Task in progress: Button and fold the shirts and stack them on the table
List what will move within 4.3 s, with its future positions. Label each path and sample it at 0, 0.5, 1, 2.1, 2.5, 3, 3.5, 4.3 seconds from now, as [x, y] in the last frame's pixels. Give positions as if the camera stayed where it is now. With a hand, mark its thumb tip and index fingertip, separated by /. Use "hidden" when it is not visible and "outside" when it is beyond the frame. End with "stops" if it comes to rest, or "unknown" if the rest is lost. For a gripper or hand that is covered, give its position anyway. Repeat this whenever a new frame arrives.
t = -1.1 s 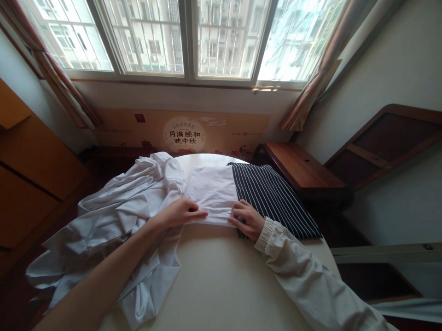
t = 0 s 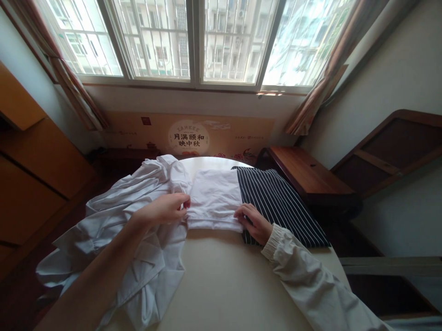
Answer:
left hand: [186, 211]/[186, 211] [197, 219]/[186, 210] [186, 221]/[189, 217] [193, 218]/[188, 217] [214, 192]/[214, 182] [210, 188]/[203, 177] [214, 181]/[205, 172] [209, 175]/[205, 172]
right hand: [239, 216]/[237, 219] [238, 216]/[235, 209] [234, 228]/[232, 223] [235, 221]/[229, 208] [225, 192]/[221, 180] [220, 187]/[228, 177] [219, 181]/[225, 172] unknown

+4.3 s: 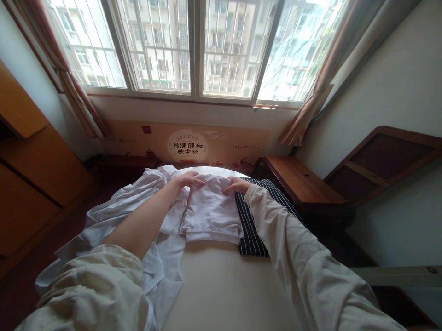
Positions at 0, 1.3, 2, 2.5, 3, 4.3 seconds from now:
folded white shirt: [213, 209] [215, 217] [215, 217] [215, 217] [226, 214] [269, 209]
left hand: [208, 186]/[204, 182] [198, 241]/[192, 243] [205, 227]/[202, 209] [203, 196]/[193, 196] [208, 195]/[201, 201] [250, 196]/[241, 188]

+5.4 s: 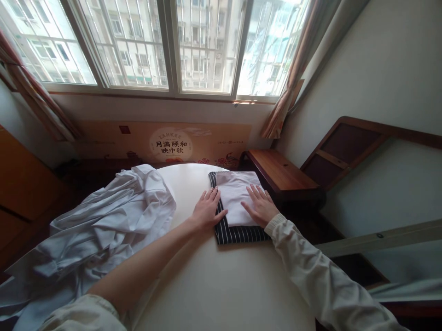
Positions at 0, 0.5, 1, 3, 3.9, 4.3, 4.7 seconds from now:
folded white shirt: [240, 196] [233, 191] [215, 192] stops
white button-up shirt: [123, 206] [123, 206] [123, 206] [118, 211] [145, 194] [166, 204] [169, 207]
black pinstriped shirt: [238, 234] [220, 226] [201, 230] stops
left hand: [229, 210]/[224, 192] [218, 233]/[221, 212] [209, 229]/[213, 213] [137, 182]/[134, 184] [137, 194]/[136, 187] [153, 210]/[151, 212] [148, 213]/[150, 211]
right hand: [242, 202]/[246, 188] [234, 206]/[237, 191] [237, 218]/[237, 201] [141, 187]/[148, 181] [206, 150]/[210, 154] [215, 160]/[221, 158] [223, 176]/[229, 163]

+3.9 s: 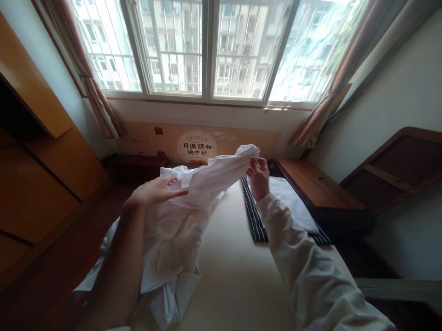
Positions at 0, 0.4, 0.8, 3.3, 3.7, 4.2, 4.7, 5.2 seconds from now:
white button-up shirt: [193, 193] [207, 205] [208, 208] [214, 204] [215, 197] [216, 201] [214, 198] [212, 206]
left hand: [186, 192]/[181, 185] [197, 209]/[192, 211] [193, 211]/[192, 210] [194, 196]/[192, 193] [199, 171]/[194, 175] [196, 182]/[191, 182] [180, 165]/[177, 167] [205, 174]/[201, 169]
right hand: [253, 157]/[253, 162] [255, 168]/[260, 165] [260, 184]/[267, 172] [263, 185]/[264, 188] [273, 170]/[272, 173] [283, 164]/[284, 167] unknown

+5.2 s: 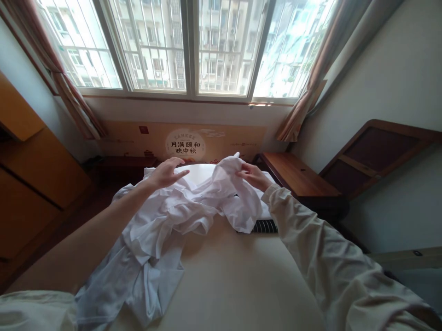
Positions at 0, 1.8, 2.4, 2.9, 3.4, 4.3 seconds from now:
white button-up shirt: [197, 202] [181, 204] [184, 204] [198, 197] [208, 201] [213, 198]
left hand: [188, 171]/[185, 166] [176, 183]/[181, 178] [170, 202]/[174, 199] [143, 189]/[148, 189] [142, 181]/[146, 183] [182, 201]/[173, 203]

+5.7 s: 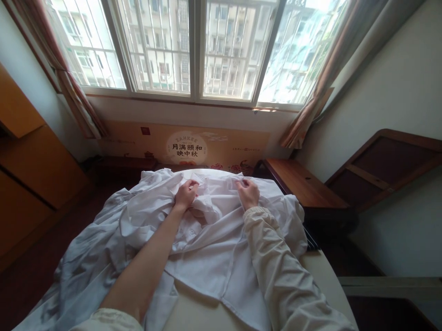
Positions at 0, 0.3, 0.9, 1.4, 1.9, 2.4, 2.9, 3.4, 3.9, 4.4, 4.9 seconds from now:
left hand: [196, 185]/[198, 185] [197, 182]/[194, 181] [197, 188]/[199, 189] [201, 188]/[201, 186] [205, 187]/[202, 187] [209, 188]/[207, 188] [210, 191]/[206, 193] [210, 193]/[211, 192] [209, 193]/[210, 193] stops
right hand: [237, 181]/[241, 181] [230, 184]/[233, 188] [225, 188]/[229, 192] [226, 187]/[225, 185] [222, 186]/[221, 183] [215, 190]/[216, 190] [213, 191]/[209, 189] [212, 193]/[207, 190] [211, 194]/[208, 191] stops

